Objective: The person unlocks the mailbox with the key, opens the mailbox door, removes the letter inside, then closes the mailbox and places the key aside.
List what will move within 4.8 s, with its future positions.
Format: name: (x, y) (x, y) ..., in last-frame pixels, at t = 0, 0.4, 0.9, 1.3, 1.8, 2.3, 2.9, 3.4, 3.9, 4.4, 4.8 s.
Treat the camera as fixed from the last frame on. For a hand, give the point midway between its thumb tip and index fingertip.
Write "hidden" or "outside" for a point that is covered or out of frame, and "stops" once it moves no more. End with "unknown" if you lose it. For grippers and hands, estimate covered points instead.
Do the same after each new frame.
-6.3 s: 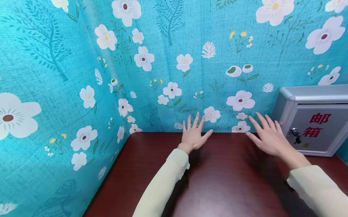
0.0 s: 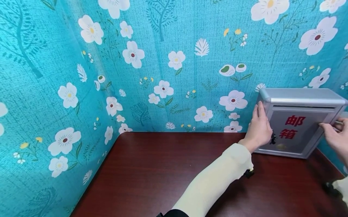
silver metal mailbox: (295, 123) (290, 124) (284, 124) (277, 123) (268, 123) (258, 122) (252, 121) (247, 120) (242, 120) (237, 120) (234, 120)
left hand: (269, 109) (264, 109) (259, 109) (252, 109) (243, 108) (234, 108) (228, 108) (224, 109) (218, 109) (214, 109) (211, 109)
right hand: (331, 120) (330, 121) (324, 121) (315, 121) (305, 120) (292, 119) (284, 118) (279, 118) (272, 117) (267, 117) (263, 116)

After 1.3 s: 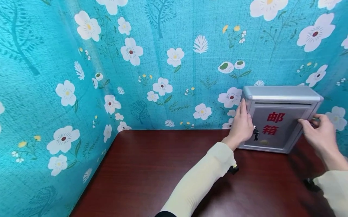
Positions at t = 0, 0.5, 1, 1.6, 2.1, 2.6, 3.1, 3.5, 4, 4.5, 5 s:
silver metal mailbox: (275, 119) (266, 119) (256, 118) (250, 117) (246, 117) (240, 117) (236, 117) (233, 117) (228, 117) (224, 117) (221, 117)
left hand: (251, 105) (242, 105) (233, 105) (227, 105) (223, 106) (218, 106) (213, 106) (210, 106) (205, 107) unknown
right hand: (312, 117) (302, 116) (289, 115) (282, 114) (277, 114) (270, 114) (265, 113) (262, 113) (256, 113) (253, 113) (248, 113)

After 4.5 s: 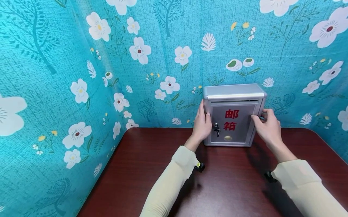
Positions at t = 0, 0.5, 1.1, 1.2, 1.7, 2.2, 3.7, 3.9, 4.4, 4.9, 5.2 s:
silver metal mailbox: (232, 115) (228, 115) (223, 116) (223, 115) (220, 116) stops
bunch of black-headed keys: (216, 129) (216, 129) (216, 129) (216, 129) (216, 129) (216, 129) (216, 129) (216, 129) (216, 129) (216, 129) (200, 130)
right hand: (261, 111) (257, 111) (251, 111) (251, 111) (248, 112) (246, 112) (247, 113) (239, 116) (217, 127) (206, 129) (206, 130)

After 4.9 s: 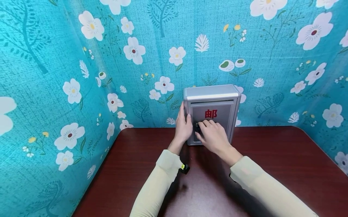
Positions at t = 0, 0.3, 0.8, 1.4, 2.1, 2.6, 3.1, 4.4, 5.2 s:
right hand: (201, 128) (200, 129) (201, 130) (200, 132) (199, 131) (200, 132) (200, 132) (203, 137) (205, 140)

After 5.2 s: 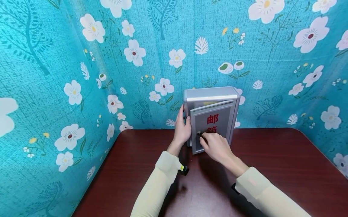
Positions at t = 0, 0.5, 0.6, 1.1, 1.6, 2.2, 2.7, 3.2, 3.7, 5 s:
bunch of black-headed keys: (201, 135) (203, 138) (203, 137) (205, 140) (207, 141) (213, 145) (218, 148) (223, 151) (232, 154) (244, 156)
right hand: (205, 141) (206, 143) (207, 144) (209, 145) (210, 145) (216, 148) (221, 150) (225, 153) (233, 157) (245, 154)

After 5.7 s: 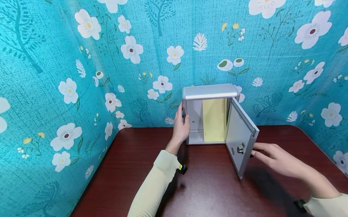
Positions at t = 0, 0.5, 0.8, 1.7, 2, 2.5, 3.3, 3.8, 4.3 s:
left hand: (188, 108) (188, 109) (187, 110) (190, 119) (199, 121) (203, 120) (209, 120) (209, 120) (212, 123)
right hand: (249, 150) (255, 148) (256, 148) (259, 147) (259, 146) stops

